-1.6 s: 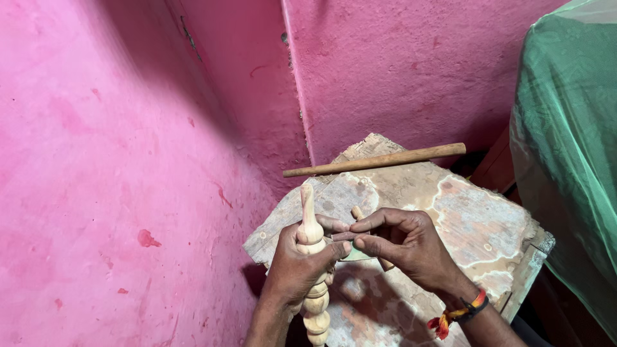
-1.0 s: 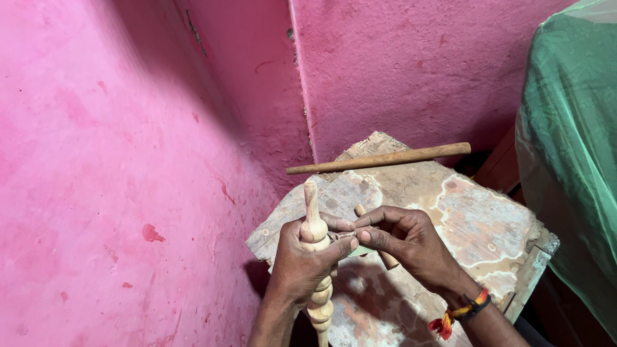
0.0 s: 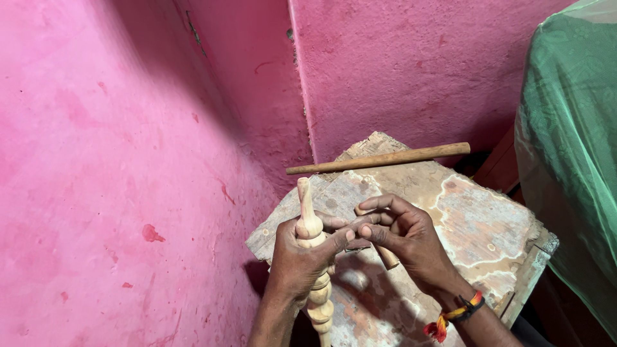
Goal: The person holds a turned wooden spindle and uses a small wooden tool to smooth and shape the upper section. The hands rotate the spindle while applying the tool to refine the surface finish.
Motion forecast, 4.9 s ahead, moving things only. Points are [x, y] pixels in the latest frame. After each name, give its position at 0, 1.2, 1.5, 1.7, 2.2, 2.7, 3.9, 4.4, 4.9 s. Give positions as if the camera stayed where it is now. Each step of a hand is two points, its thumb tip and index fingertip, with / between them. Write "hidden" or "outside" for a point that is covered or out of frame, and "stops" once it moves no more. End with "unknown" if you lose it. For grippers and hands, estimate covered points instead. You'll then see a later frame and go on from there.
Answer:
turned wooden spindle: [316, 267] [333, 270] [336, 272] [335, 271] [334, 266] [338, 271] stops
small folded brown sandpaper piece: [355, 231] [368, 214] [361, 207] [355, 211] [344, 215] [357, 199] [348, 219] [365, 191] [363, 189]
left hand: [352, 232]/[343, 229] [364, 233]/[359, 231] [327, 211]/[348, 230] [330, 215]/[347, 222] [324, 213]/[347, 215] [334, 219]/[352, 205] [335, 219]/[354, 218] [342, 226]/[360, 215] [337, 223]/[357, 212]
right hand: [368, 229]/[361, 210] [377, 207]/[366, 205] [371, 214]/[358, 208] [366, 220]/[361, 210] [362, 226]/[354, 215] [373, 216]/[368, 207] [364, 220]/[358, 210] [375, 212]/[368, 200] [375, 216]/[370, 206]

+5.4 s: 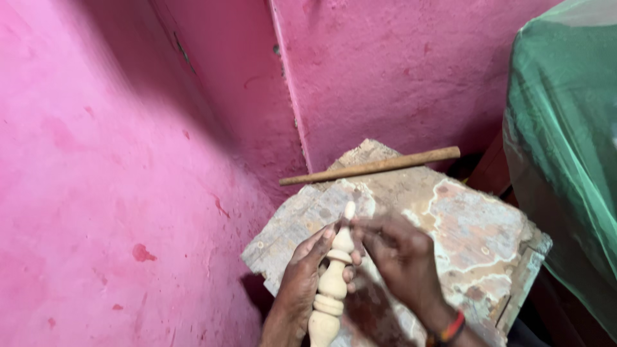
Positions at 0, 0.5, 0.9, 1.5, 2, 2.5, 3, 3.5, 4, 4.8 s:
small folded brown sandpaper piece: [344, 225] [345, 228] [350, 205] [350, 205] [343, 225] [352, 214] [351, 204] [348, 214] [340, 231] [351, 215]

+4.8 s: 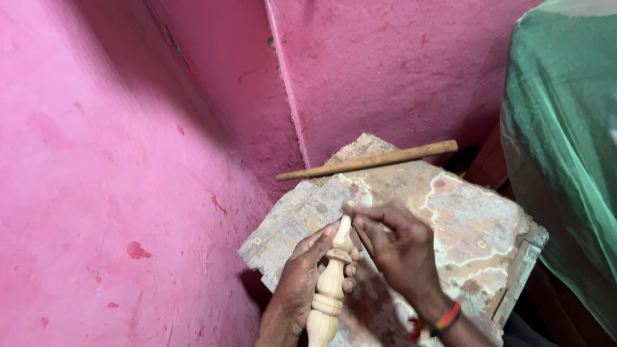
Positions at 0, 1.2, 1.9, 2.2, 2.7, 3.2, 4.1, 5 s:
turned wooden spindle: [331, 284] [328, 275] stops
small folded brown sandpaper piece: [349, 210] [342, 222] [349, 203] [353, 199] [355, 201] [345, 222] stops
left hand: [328, 228]/[350, 227] [324, 223]/[348, 219] [333, 233]/[349, 218] [334, 233]/[349, 218] [333, 233]/[349, 219] [336, 231]/[353, 220] [334, 229]/[353, 222] [336, 238]/[352, 221]

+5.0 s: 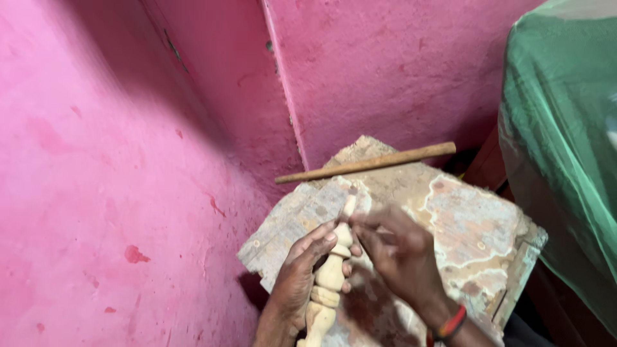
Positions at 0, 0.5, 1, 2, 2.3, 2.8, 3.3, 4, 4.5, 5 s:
small folded brown sandpaper piece: [344, 219] [347, 211] [351, 198] [347, 216] [342, 221] [355, 197] [348, 208] [353, 201] [349, 205] [340, 224]

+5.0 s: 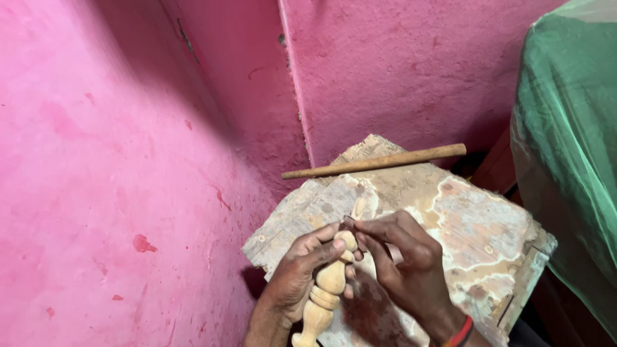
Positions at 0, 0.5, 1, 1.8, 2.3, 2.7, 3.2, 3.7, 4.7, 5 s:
small folded brown sandpaper piece: [348, 223] [358, 205] [359, 200] [349, 220] [358, 210] [346, 221] [354, 217] [356, 199] [352, 216] [350, 218]
left hand: [341, 237]/[358, 225] [340, 235]/[358, 220] [341, 239]/[354, 219] [345, 237]/[359, 225] [342, 236]/[361, 227] [343, 237]/[361, 224] [340, 234]/[362, 222] [343, 236]/[357, 222] [355, 243]/[356, 226] [352, 239]/[357, 227]

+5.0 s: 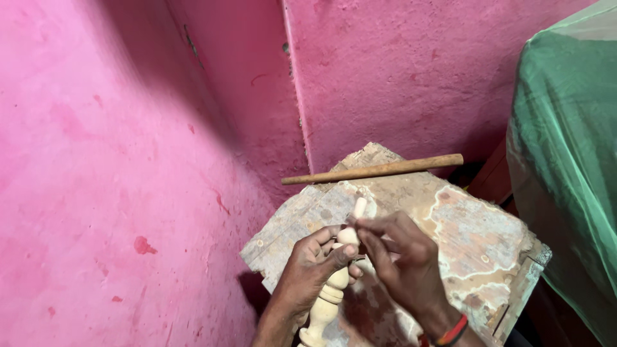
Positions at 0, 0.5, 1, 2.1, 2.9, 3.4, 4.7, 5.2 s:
small folded brown sandpaper piece: [352, 222] [364, 201] [362, 205] [359, 221] [371, 198] [365, 204] [367, 205] [369, 198]
left hand: [354, 243]/[359, 231] [350, 237]/[357, 225] [361, 248]/[362, 226] [356, 237]/[357, 239] [352, 233]/[363, 247] [358, 246]/[351, 246] [354, 236]/[361, 246] [362, 245]/[366, 245]
right hand: [365, 222]/[360, 214] [375, 221]/[372, 210] [378, 221]/[371, 213] [373, 226]/[368, 211] [381, 217]/[378, 207] stops

